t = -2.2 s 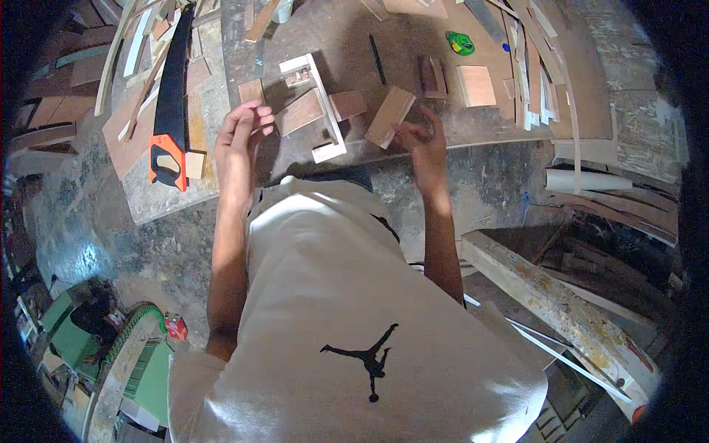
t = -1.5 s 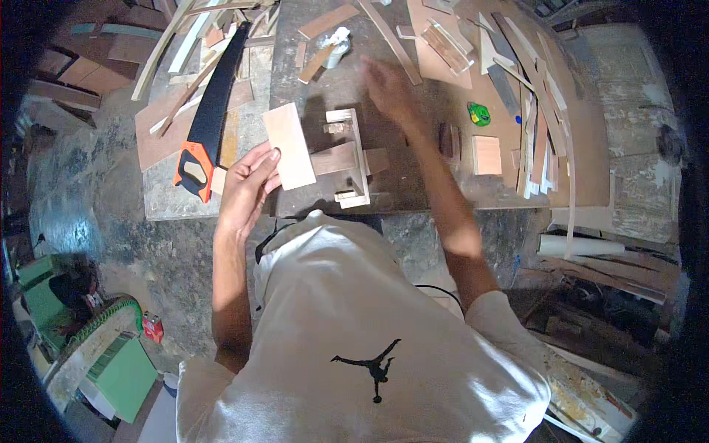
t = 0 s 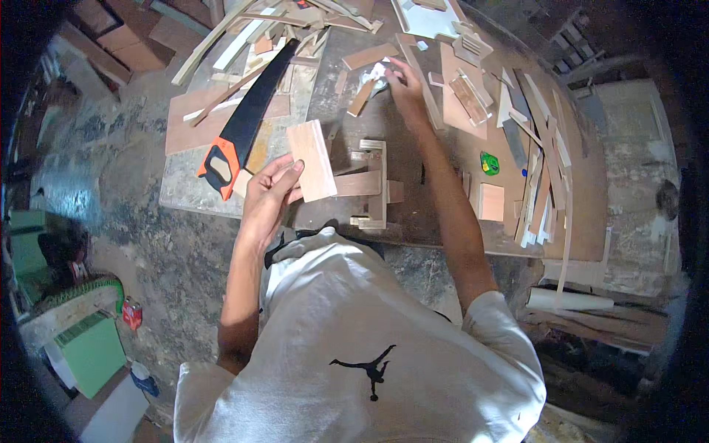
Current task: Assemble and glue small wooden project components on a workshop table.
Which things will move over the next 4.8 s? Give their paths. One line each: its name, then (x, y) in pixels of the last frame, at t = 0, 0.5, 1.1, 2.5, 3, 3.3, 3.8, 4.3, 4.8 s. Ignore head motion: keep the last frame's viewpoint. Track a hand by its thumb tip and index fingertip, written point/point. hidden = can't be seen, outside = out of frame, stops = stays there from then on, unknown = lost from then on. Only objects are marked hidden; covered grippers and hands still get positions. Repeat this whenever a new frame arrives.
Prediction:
rectangular plywood panel: (311, 161) (319, 141) (324, 140) (325, 152) (331, 150) (329, 151) (322, 144) (334, 161) (337, 155)
left hand: (298, 162)/(303, 156) (300, 142)/(306, 135) (306, 141)/(312, 134) (307, 151)/(311, 140) (312, 150)/(319, 139) (310, 151)/(316, 139) (304, 144)/(308, 134) (313, 160)/(320, 146) (321, 155)/(324, 138)
right hand: (386, 72)/(387, 61) (366, 183)/(338, 155) (393, 165)/(368, 145) (385, 170)/(348, 164) (387, 161)/(339, 147) (394, 153)/(360, 126) (372, 198)/(336, 185) (386, 145)/(353, 114) (401, 137)/(358, 117)

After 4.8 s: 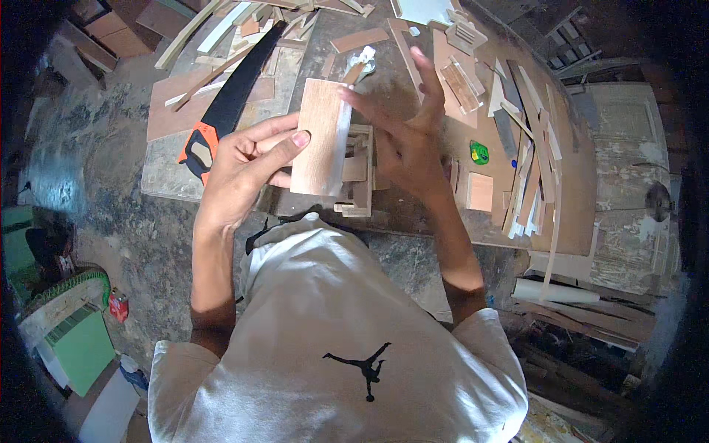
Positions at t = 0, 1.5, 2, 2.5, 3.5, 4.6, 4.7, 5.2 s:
rectangular plywood panel: (321, 137) (354, 136) (414, 167) (416, 173) (381, 189) stops
left hand: (304, 137)/(307, 119) (336, 137)/(342, 125) (395, 165)/(403, 163) (372, 170)/(381, 159) (356, 177)/(363, 157) (371, 188)/(362, 152) stops
right hand: (391, 120)/(346, 97) (383, 195)/(411, 126) (402, 226)/(466, 137) (397, 224)/(456, 133) (383, 229)/(395, 153) (386, 227)/(386, 155) stops

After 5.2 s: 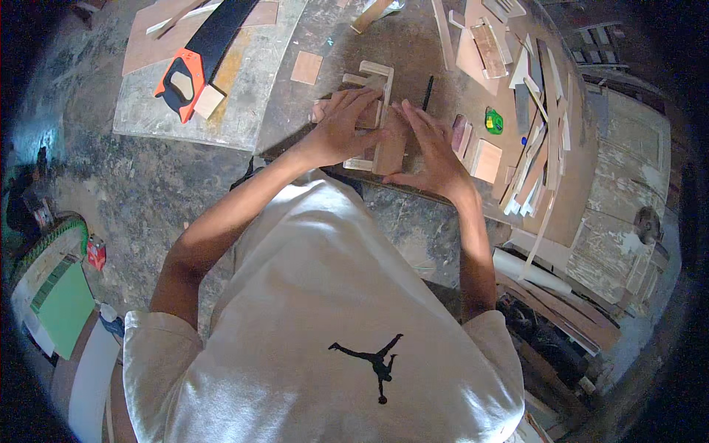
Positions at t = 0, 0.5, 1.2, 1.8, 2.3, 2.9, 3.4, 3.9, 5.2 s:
left hand: (382, 138)/(378, 95) (384, 138)/(376, 96) (385, 139)/(379, 95) (383, 151)/(375, 97) stops
right hand: (389, 188)/(406, 103) (392, 183)/(404, 101) (383, 181)/(399, 100) stops

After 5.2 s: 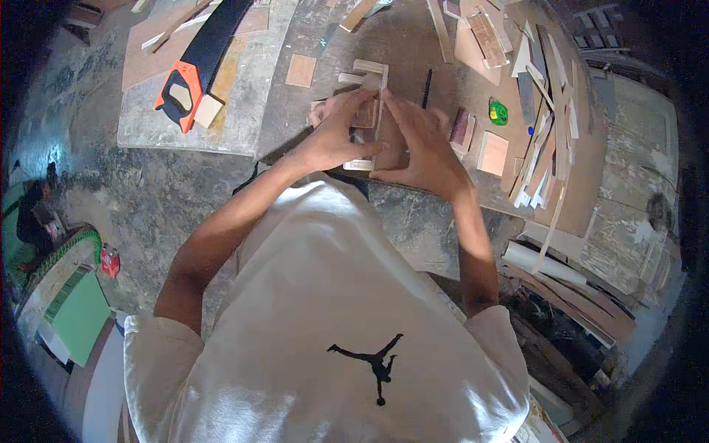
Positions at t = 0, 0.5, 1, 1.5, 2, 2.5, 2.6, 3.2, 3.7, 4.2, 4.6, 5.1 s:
right hand: (381, 178)/(390, 94) (383, 179)/(389, 96) (383, 178)/(388, 96) (381, 180)/(389, 96) (383, 179)/(388, 97) (381, 181)/(384, 101) (382, 182)/(374, 114) (385, 174)/(379, 140) (391, 135)/(384, 89) (391, 110)/(400, 87) stops

